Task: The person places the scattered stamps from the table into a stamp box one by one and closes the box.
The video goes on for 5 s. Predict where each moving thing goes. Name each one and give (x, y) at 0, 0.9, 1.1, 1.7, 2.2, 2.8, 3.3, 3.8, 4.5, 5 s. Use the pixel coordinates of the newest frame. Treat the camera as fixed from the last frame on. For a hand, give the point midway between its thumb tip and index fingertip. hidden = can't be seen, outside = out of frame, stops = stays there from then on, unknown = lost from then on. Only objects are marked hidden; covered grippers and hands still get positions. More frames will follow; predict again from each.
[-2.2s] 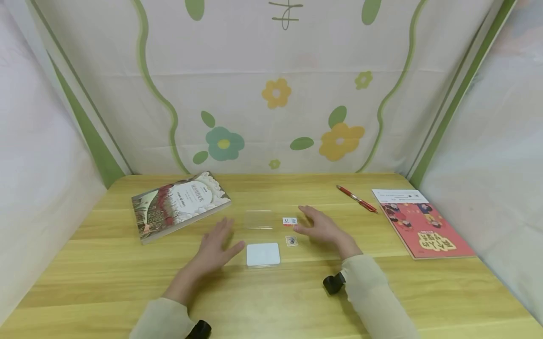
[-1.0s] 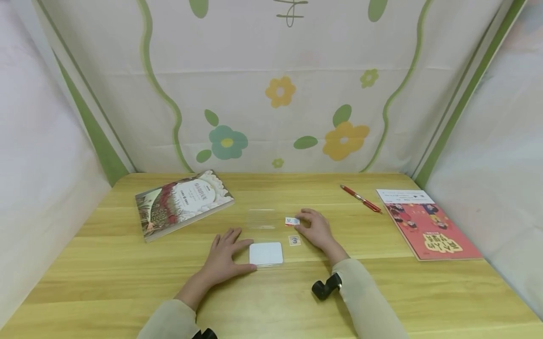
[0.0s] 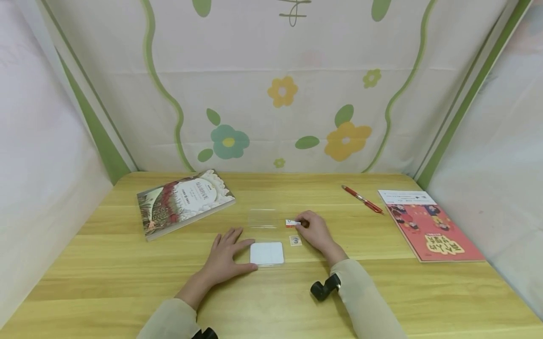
white stamp with red stripe: (294, 223) (294, 224) (293, 224) (293, 225) (293, 225) (294, 225) (293, 223) (293, 221) (266, 238) (260, 251)
right hand: (296, 225) (294, 225) (294, 225) (293, 225) (293, 227) (292, 225) (292, 224) (291, 217) (266, 236) (259, 250)

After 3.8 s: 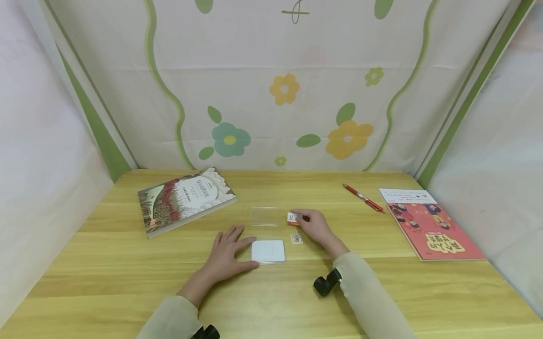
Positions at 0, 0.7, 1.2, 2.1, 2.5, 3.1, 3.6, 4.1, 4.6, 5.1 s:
white stamp with red stripe: (294, 219) (267, 236) (262, 249) stops
right hand: (293, 216) (268, 235) (261, 248) (259, 250) (258, 250) (258, 250) (260, 249) (291, 229) (296, 239) (297, 243)

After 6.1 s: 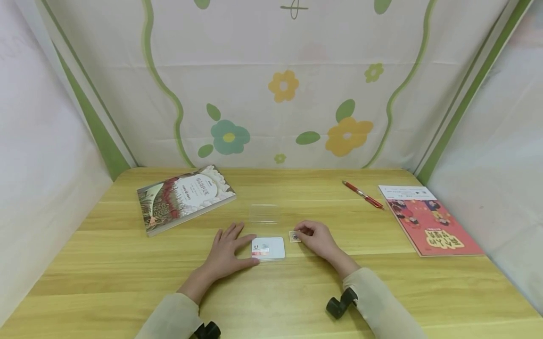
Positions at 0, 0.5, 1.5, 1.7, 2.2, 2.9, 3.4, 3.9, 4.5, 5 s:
small square beige stamp: (294, 235) (280, 244) (278, 247) stops
right hand: (295, 235) (280, 241) (278, 244) (278, 245) (277, 246) (278, 246) (285, 220) (276, 215) stops

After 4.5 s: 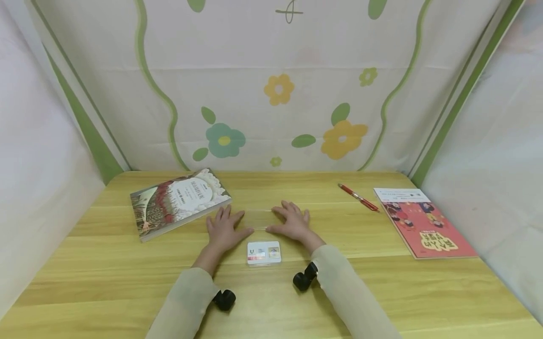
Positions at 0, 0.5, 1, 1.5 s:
clear plastic box lid: (259, 219) (259, 222) (261, 229) (263, 249)
left hand: (247, 221) (248, 224) (247, 232) (249, 249)
right hand: (269, 220) (270, 222) (272, 230) (275, 246)

